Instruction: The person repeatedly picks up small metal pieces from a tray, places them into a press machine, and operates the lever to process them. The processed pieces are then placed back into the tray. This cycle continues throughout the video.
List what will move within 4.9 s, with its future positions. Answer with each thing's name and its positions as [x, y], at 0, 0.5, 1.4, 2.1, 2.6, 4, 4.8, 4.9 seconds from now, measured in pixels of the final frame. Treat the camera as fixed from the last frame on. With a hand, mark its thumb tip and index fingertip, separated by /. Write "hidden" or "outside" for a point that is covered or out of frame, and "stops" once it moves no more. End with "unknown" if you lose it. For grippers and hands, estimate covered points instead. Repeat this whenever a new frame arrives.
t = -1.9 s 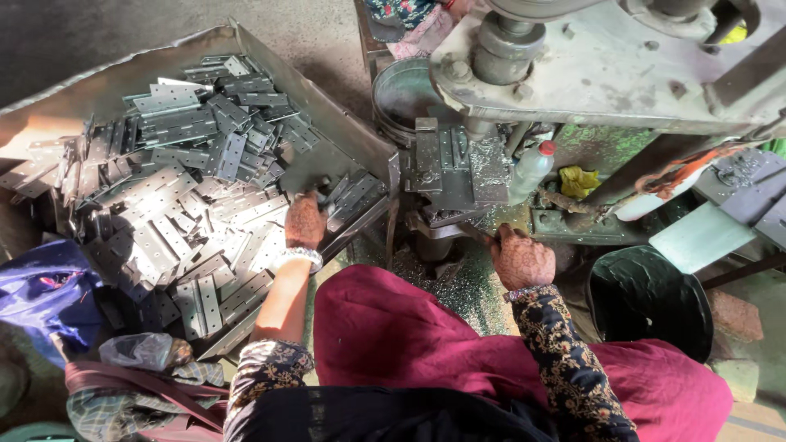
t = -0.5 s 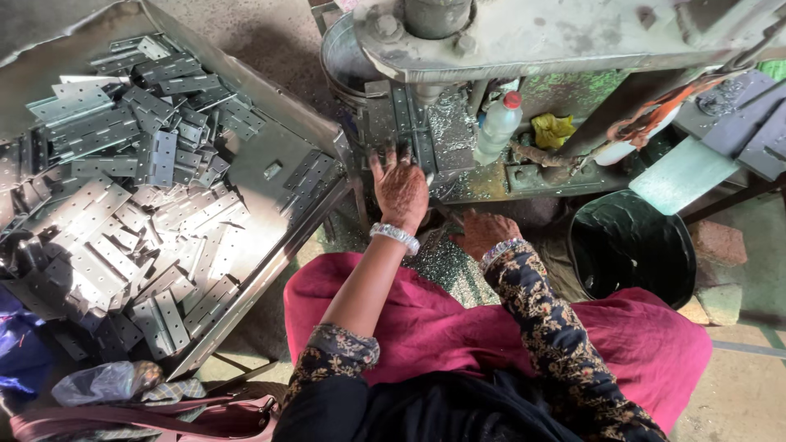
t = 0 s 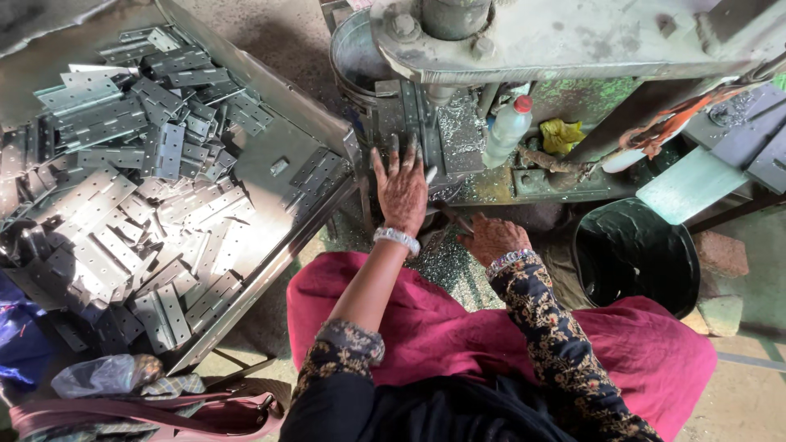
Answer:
metal press lever: [454, 220] [460, 232] [461, 233] [461, 241] [463, 239] [462, 224] [462, 238] [461, 223]
steel hinge: [410, 129] [415, 121] [413, 113] [415, 111] [415, 104] [421, 139] [415, 134] [416, 128]
left hand: [434, 170]/[417, 151] [433, 171]/[420, 152] [425, 158]/[418, 140] [424, 141]/[417, 128] [423, 136]/[415, 122] [443, 166]/[434, 168] [438, 162]/[422, 148] [439, 160]/[424, 151]
right hand: [459, 238]/[480, 225] [465, 251]/[483, 247] [465, 255]/[484, 256] [463, 255]/[483, 256] [461, 256]/[478, 255] [471, 218]/[482, 213] [462, 251]/[483, 248] [462, 246]/[482, 248]

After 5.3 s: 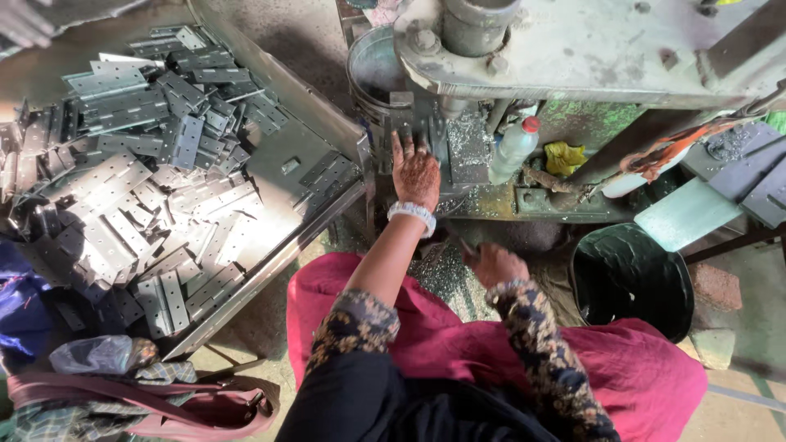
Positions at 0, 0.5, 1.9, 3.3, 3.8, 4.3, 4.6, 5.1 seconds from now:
metal press lever: [462, 243] [461, 238] [452, 219] [460, 248] [460, 251] [462, 251] [461, 257] [457, 225]
steel hinge: [325, 173] [325, 173] [419, 173] [424, 134] [422, 136] [422, 127] [423, 121] [445, 182]
left hand: [434, 165]/[426, 156] [434, 159]/[426, 142] [410, 169]/[405, 154] [435, 173]/[431, 152] [424, 172]/[426, 148] [433, 160]/[428, 144] [434, 149]/[428, 135] [429, 187]/[436, 174]
right hand: [463, 260]/[482, 266] [463, 264]/[480, 268] [466, 219]/[480, 218] [460, 263]/[481, 265] [463, 266]/[481, 267] [460, 266]/[480, 268] [459, 271]/[476, 275] [469, 226]/[480, 219]

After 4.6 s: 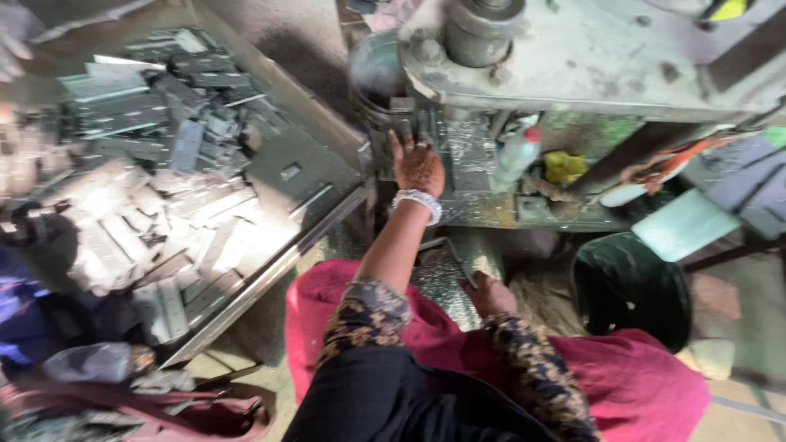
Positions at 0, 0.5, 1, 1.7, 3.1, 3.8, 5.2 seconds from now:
metal press lever: [459, 264] [457, 232] [454, 240] [464, 247] [467, 239] [463, 234] [458, 259]
steel hinge: [424, 128] [443, 187] [427, 174] [425, 148] hidden hidden hidden
steel hinge: [312, 200] [312, 200] [312, 200] [312, 200] [320, 194] [328, 179] [423, 146]
left hand: [435, 156]/[428, 141] [428, 194]/[435, 181] [443, 196]/[430, 186] [442, 177]/[430, 164] [350, 200]/[336, 179] [340, 185]/[331, 175] [436, 178]/[429, 162]
right hand: [458, 277]/[475, 282] [469, 234]/[479, 227] [456, 246]/[477, 237] [462, 269]/[481, 272] [481, 236]/[499, 224] [478, 232]/[487, 229] [456, 269]/[478, 272]

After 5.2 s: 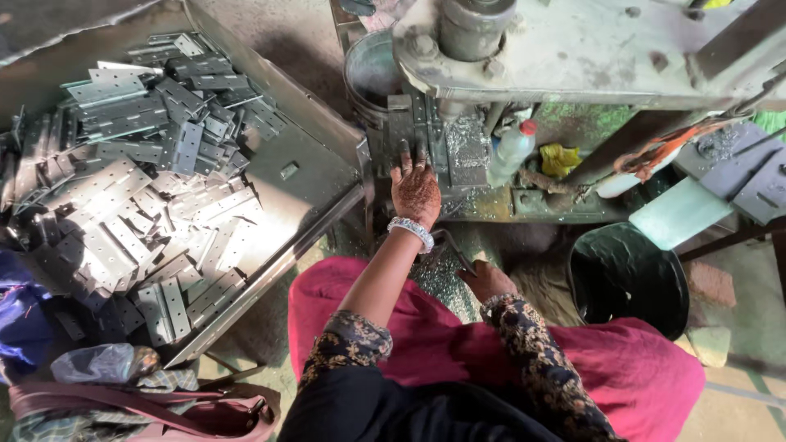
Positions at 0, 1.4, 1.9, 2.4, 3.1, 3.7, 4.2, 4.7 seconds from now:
metal press lever: [458, 254] [465, 233] [455, 230] [458, 253] [460, 258] [461, 258] [463, 224] [458, 226]
steel hinge: [420, 142] [438, 147] [425, 158] [424, 152] [421, 134] [423, 128] hidden hidden
small bunch of steel hinges: hidden hidden hidden hidden hidden hidden [197, 259] [287, 196]
left hand: [434, 175]/[426, 159] [452, 168]/[449, 165] [447, 182]/[428, 168] [443, 177]/[428, 163] [436, 164]/[427, 150] [438, 165]/[429, 150] [258, 239]/[212, 230] [302, 203]/[280, 187]
right hand: [456, 264]/[478, 267] [470, 222]/[482, 218] [461, 234]/[482, 227] [459, 269]/[478, 269] [460, 266]/[479, 269] [462, 276]/[478, 274] [484, 235]/[495, 226] [476, 237]/[492, 231]

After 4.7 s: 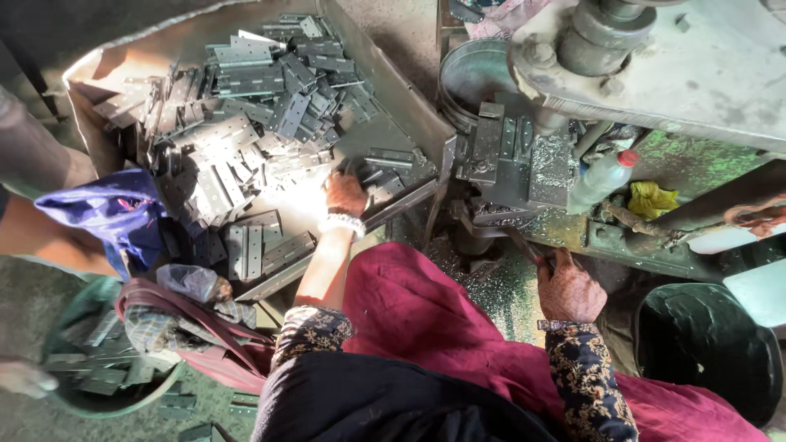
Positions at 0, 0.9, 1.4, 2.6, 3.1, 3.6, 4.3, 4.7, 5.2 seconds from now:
metal press lever: [522, 244] [521, 245] [518, 245] [519, 248] [519, 256] [520, 255] [519, 266] [520, 249] [518, 249]
small bunch of steel hinges: [378, 172] [401, 165] [392, 162] stops
steel hinge: hidden [379, 163] [378, 175] [409, 102] [444, 123] [454, 117] [498, 196] [489, 186] [501, 151]
left hand: [373, 188]/[357, 169] [391, 183]/[390, 149] [373, 181]/[379, 164] [417, 121]/[415, 105] [430, 142]/[443, 118] [435, 157]/[459, 130] [504, 234]/[504, 208] [515, 216]/[500, 189] [512, 197]/[497, 184]
right hand: [539, 260]/[557, 258] [538, 265]/[556, 263] [533, 264]/[550, 263] [526, 266]/[544, 262] [526, 269]/[544, 264] [524, 274]/[545, 267] [521, 273]/[537, 274] [522, 258]/[542, 257] [524, 260]/[543, 256]

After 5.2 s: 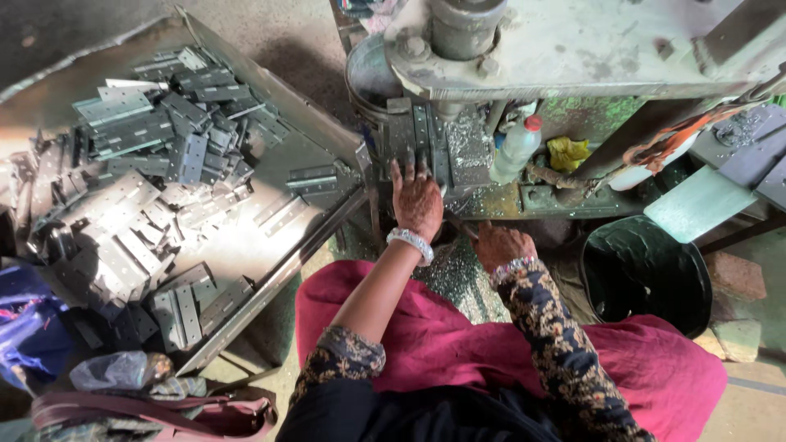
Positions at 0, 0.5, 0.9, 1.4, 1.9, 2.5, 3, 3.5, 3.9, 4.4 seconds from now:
metal press lever: [464, 230] [465, 239] [465, 246] [465, 238] [463, 253] [447, 216] [442, 217] [418, 217] [454, 232] [458, 243]
steel hinge: [422, 140] [424, 136] [425, 131] [422, 124] [421, 125] [406, 192] [408, 178] [398, 168] [418, 151] [424, 147]
left hand: [444, 182]/[428, 172] [442, 182]/[430, 168] [440, 178]/[430, 164] [434, 163]/[426, 145] [431, 157]/[425, 147] [408, 203]/[417, 187] [417, 196]/[409, 182] [404, 187]/[401, 169] [426, 183]/[420, 176] [439, 180]/[428, 169]
right hand: [472, 239]/[488, 230] [470, 260]/[490, 263] [466, 265]/[487, 268] [469, 263]/[490, 274] [468, 263]/[488, 277] [449, 216]/[468, 206] [444, 220]/[462, 214] [431, 221]/[449, 215] [457, 235]/[479, 233] [463, 266]/[483, 268]

